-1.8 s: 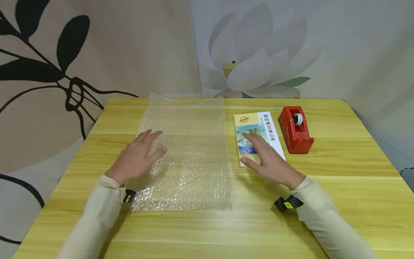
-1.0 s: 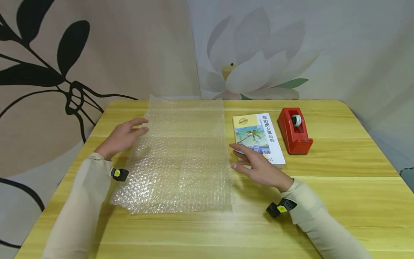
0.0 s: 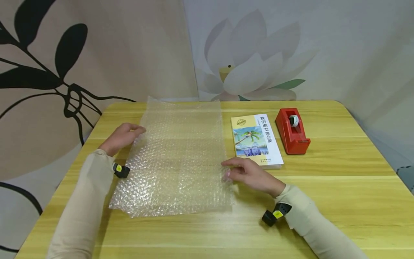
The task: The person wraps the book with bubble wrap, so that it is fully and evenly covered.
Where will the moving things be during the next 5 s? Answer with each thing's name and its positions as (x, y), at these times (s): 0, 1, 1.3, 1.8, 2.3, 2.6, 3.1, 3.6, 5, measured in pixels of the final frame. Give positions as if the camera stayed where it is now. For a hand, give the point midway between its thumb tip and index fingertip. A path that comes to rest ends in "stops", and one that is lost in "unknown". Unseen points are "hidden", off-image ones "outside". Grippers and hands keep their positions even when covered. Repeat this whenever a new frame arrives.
left hand: (142, 128) (131, 149) (132, 151) (131, 150) (144, 143) (161, 134) (187, 128) (205, 119) (231, 117)
right hand: (220, 169) (227, 156) (228, 152) (229, 149) (239, 142) (246, 138) (255, 135) (262, 135) (264, 142)

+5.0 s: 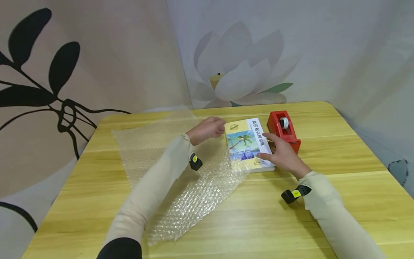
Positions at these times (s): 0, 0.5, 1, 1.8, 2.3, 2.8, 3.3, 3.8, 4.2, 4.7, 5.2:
paperback book with palm tree cover: (248, 144) (250, 144) (250, 144) (251, 139) (252, 135) (251, 125) (242, 128) (221, 134) (207, 140) (195, 145) (182, 150)
left hand: (223, 122) (224, 128) (229, 129) (234, 129) (232, 121) (232, 113) (220, 115) (200, 123) (186, 130) (175, 135) (165, 138)
right hand: (256, 145) (254, 140) (253, 143) (256, 137) (256, 133) (257, 124) (247, 126) (231, 131) (216, 137) (204, 142) (192, 149)

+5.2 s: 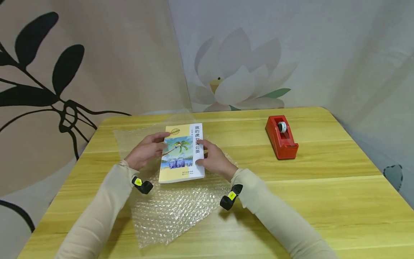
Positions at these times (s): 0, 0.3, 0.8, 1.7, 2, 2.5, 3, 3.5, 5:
clear bubble wrap sheet: (175, 170) (175, 170) (175, 170) (175, 170) (175, 170) (175, 170) (175, 170) (175, 170) (174, 158)
paperback book with palm tree cover: (182, 151) (177, 150) stops
left hand: (165, 139) (159, 142) (158, 143) (159, 147) (159, 148) (158, 153) (152, 160) unknown
right hand: (192, 150) (187, 151) (184, 150) (185, 151) (182, 149) (186, 149) (181, 158) (181, 195) (194, 190)

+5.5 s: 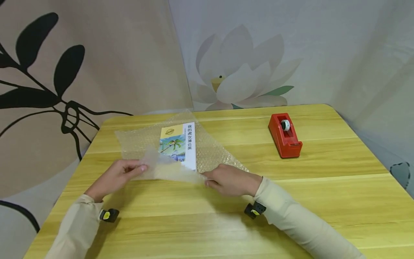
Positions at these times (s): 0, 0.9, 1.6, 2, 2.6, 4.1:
left hand: (145, 168) (152, 157) (149, 162) (150, 163) (151, 164) (153, 158)
right hand: (199, 182) (207, 160) (208, 159) (201, 154) (180, 165) (179, 163)

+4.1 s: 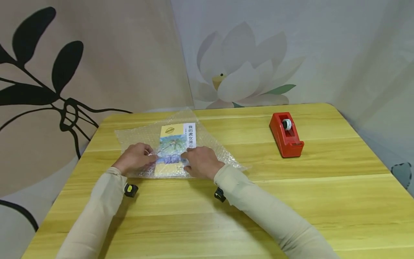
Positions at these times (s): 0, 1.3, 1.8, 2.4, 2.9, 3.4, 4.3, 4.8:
left hand: (153, 157) (164, 120) (163, 118) (170, 121) (175, 120) (174, 126) (173, 137) (173, 138)

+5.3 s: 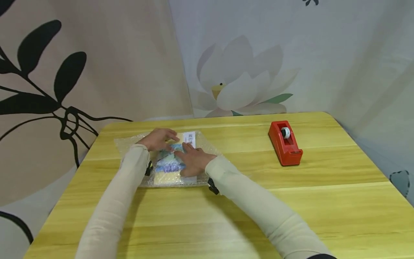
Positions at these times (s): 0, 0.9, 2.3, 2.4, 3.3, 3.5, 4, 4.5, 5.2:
left hand: (173, 145) (161, 137) (132, 153) (132, 152) (162, 137) (169, 140) (178, 148) (170, 157) (172, 156)

